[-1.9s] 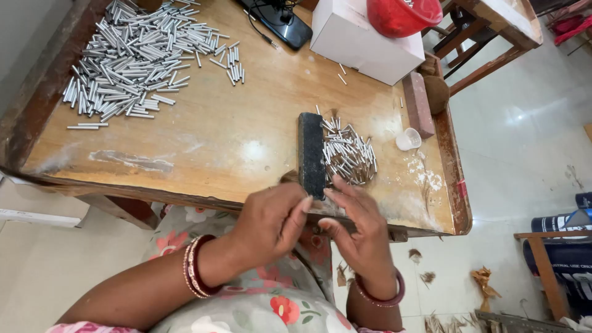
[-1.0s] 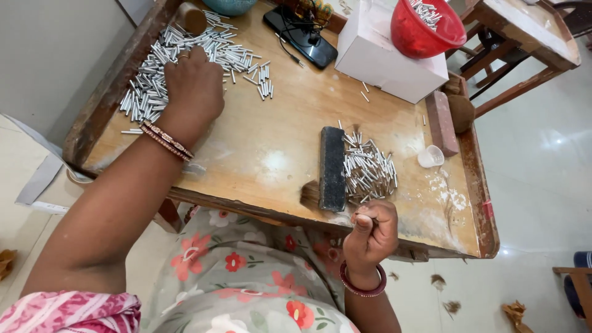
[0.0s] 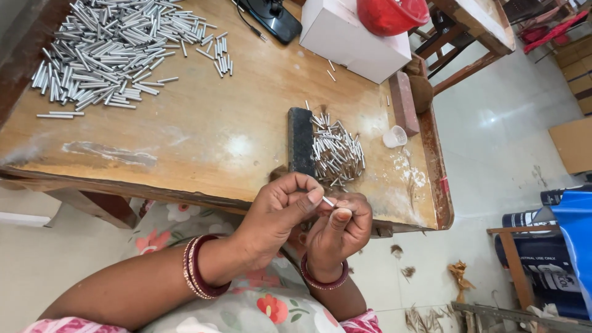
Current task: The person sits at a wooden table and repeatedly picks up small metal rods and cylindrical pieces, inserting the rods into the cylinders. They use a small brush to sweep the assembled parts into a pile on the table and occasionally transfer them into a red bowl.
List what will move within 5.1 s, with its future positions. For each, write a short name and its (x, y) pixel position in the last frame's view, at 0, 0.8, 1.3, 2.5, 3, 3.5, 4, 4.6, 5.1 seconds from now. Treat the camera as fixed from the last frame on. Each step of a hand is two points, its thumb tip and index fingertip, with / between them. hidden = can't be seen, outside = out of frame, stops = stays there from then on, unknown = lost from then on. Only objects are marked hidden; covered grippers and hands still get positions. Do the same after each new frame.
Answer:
small silver metal tube: (327, 201) (330, 215) (328, 221) (316, 202) hidden hidden hidden hidden hidden
left hand: (316, 192)/(320, 194) (315, 209)/(318, 208) (316, 215)/(321, 218) (304, 197)/(306, 192) (301, 197)/(300, 155) (266, 186)/(265, 154) (273, 193)/(271, 180) (306, 208)/(298, 209) (304, 207)/(296, 213)
right hand: (343, 214)/(341, 205) (331, 223)/(347, 220) (327, 220)/(337, 220) (322, 204)/(328, 205) (307, 190)/(311, 183) (278, 189)/(279, 188) (301, 186)/(305, 183) (316, 205)/(314, 205) (301, 222)/(305, 200)

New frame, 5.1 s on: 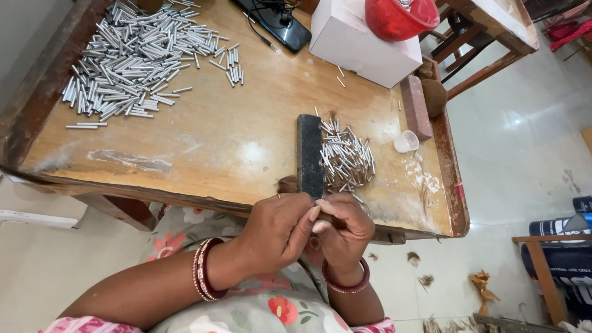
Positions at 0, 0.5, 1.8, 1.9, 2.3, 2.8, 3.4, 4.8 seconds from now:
small silver metal tube: hidden hidden (337, 211) (338, 214) (340, 219) (333, 223) (329, 225) hidden
left hand: (317, 210)/(309, 216) (211, 109)/(217, 100) (323, 201)/(328, 202) (325, 204)/(332, 206) (326, 211)/(330, 212) (323, 219)/(327, 220) (318, 226)/(323, 220) (269, 166)/(258, 135)
right hand: (315, 226)/(319, 204) (347, 213)/(349, 209) (349, 222)/(356, 218) (348, 223)/(358, 221) (340, 223)/(354, 221) (334, 224)/(341, 223) (332, 227)/(339, 229) (294, 194)/(294, 188)

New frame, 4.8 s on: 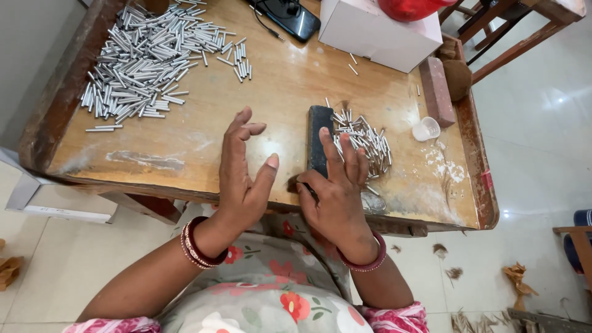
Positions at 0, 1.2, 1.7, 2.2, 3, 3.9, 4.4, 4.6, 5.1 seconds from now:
small silver metal tube: hidden hidden hidden hidden (338, 190) (342, 207) (344, 214) (342, 214) (342, 218)
left hand: (271, 157)/(258, 126) (327, 205)/(321, 208) (318, 201)/(311, 209) (305, 182)/(298, 179) (330, 183)/(331, 182) (326, 203)/(331, 199) (329, 209)/(334, 208) (328, 208)/(334, 207) (327, 216)/(332, 211)
right hand: (300, 185)/(300, 180) (334, 204)/(333, 197) (321, 219)/(329, 188) (336, 207)/(337, 201) (354, 206)/(349, 201) (336, 219)/(355, 207) (344, 218)/(359, 213) (341, 216)/(353, 214) (342, 223)/(350, 215)

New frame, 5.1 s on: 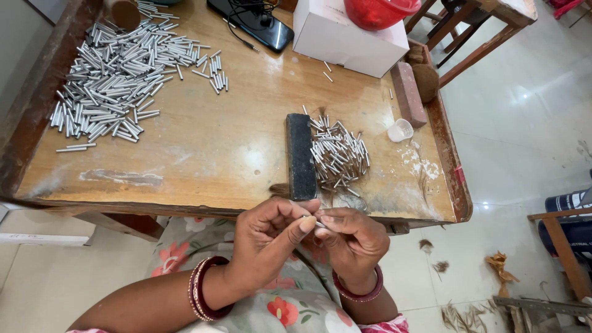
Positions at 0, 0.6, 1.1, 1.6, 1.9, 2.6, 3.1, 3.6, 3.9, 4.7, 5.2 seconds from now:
small silver metal tube: (319, 224) (314, 221) (310, 217) (298, 207) (322, 186) hidden hidden hidden hidden hidden hidden
left hand: (305, 223)/(309, 218) (303, 220)/(311, 216) (298, 217)/(302, 209) (287, 208)/(289, 199) (285, 191)/(285, 171) (267, 182)/(254, 144) (270, 202)/(269, 177) (275, 200)/(272, 195) (303, 203)/(295, 208) (305, 216)/(301, 218) (222, 150)/(224, 143)
right hand: (320, 228)/(327, 220) (320, 220)/(324, 223) (309, 231)/(323, 208) (342, 223)/(362, 209) (322, 206)/(330, 198) (290, 188)/(293, 179) (278, 194)/(281, 190) (305, 188)/(307, 184) (313, 205)/(318, 202) (305, 230)/(309, 204) (331, 214)/(332, 210)

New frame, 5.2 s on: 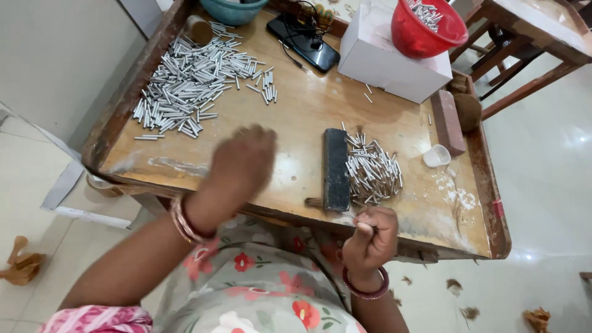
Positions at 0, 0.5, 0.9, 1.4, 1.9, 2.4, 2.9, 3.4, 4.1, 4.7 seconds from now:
small silver metal tube: hidden hidden (360, 216) (359, 220) (360, 227) (358, 232) (364, 216) hidden hidden hidden
left hand: (263, 153)/(266, 147) (246, 128)/(250, 122) (350, 207)/(352, 208) (347, 210)/(351, 211) (348, 219)/(353, 218) (347, 229)/(350, 229) (342, 215)/(344, 204) (275, 168)/(272, 152) (267, 176)/(264, 168) (257, 160)/(255, 157)
right hand: (362, 224)/(362, 221) (365, 216)/(368, 214) (376, 230)/(371, 224) (374, 230)/(376, 226) (360, 234)/(378, 231) (364, 230)/(366, 230) (377, 217)/(378, 215) (359, 228)/(365, 221) (381, 221)/(395, 216) (386, 218)/(392, 218)

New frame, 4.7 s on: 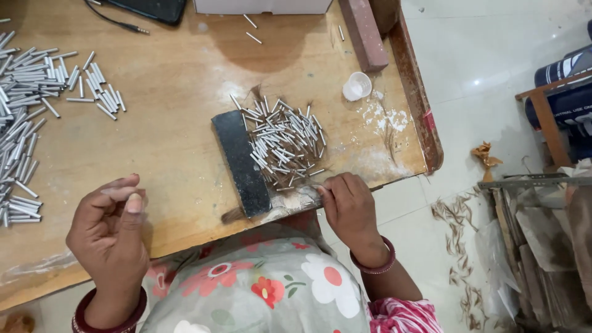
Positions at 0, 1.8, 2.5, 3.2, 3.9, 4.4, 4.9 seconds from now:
thick round bundle of brown bristles: (386, 11) (373, 14) (366, 19) (369, 20) (366, 15) outside outside
small bunch of brown bristles: hidden hidden hidden hidden outside (258, 78) (177, 157)
left hand: (135, 199)/(129, 195) (187, 148)/(184, 129) (357, 31)/(358, 6) (361, 29)/(364, 13) (367, 40)/outside (167, 16)/(187, 20) (120, 120)/(189, 144)
right hand: (319, 190)/(325, 189) (372, 51)/outside (368, 36)/(360, 11) (372, 25)/(368, 14) outside (257, 92)/(235, 74) (164, 218)/(159, 213)

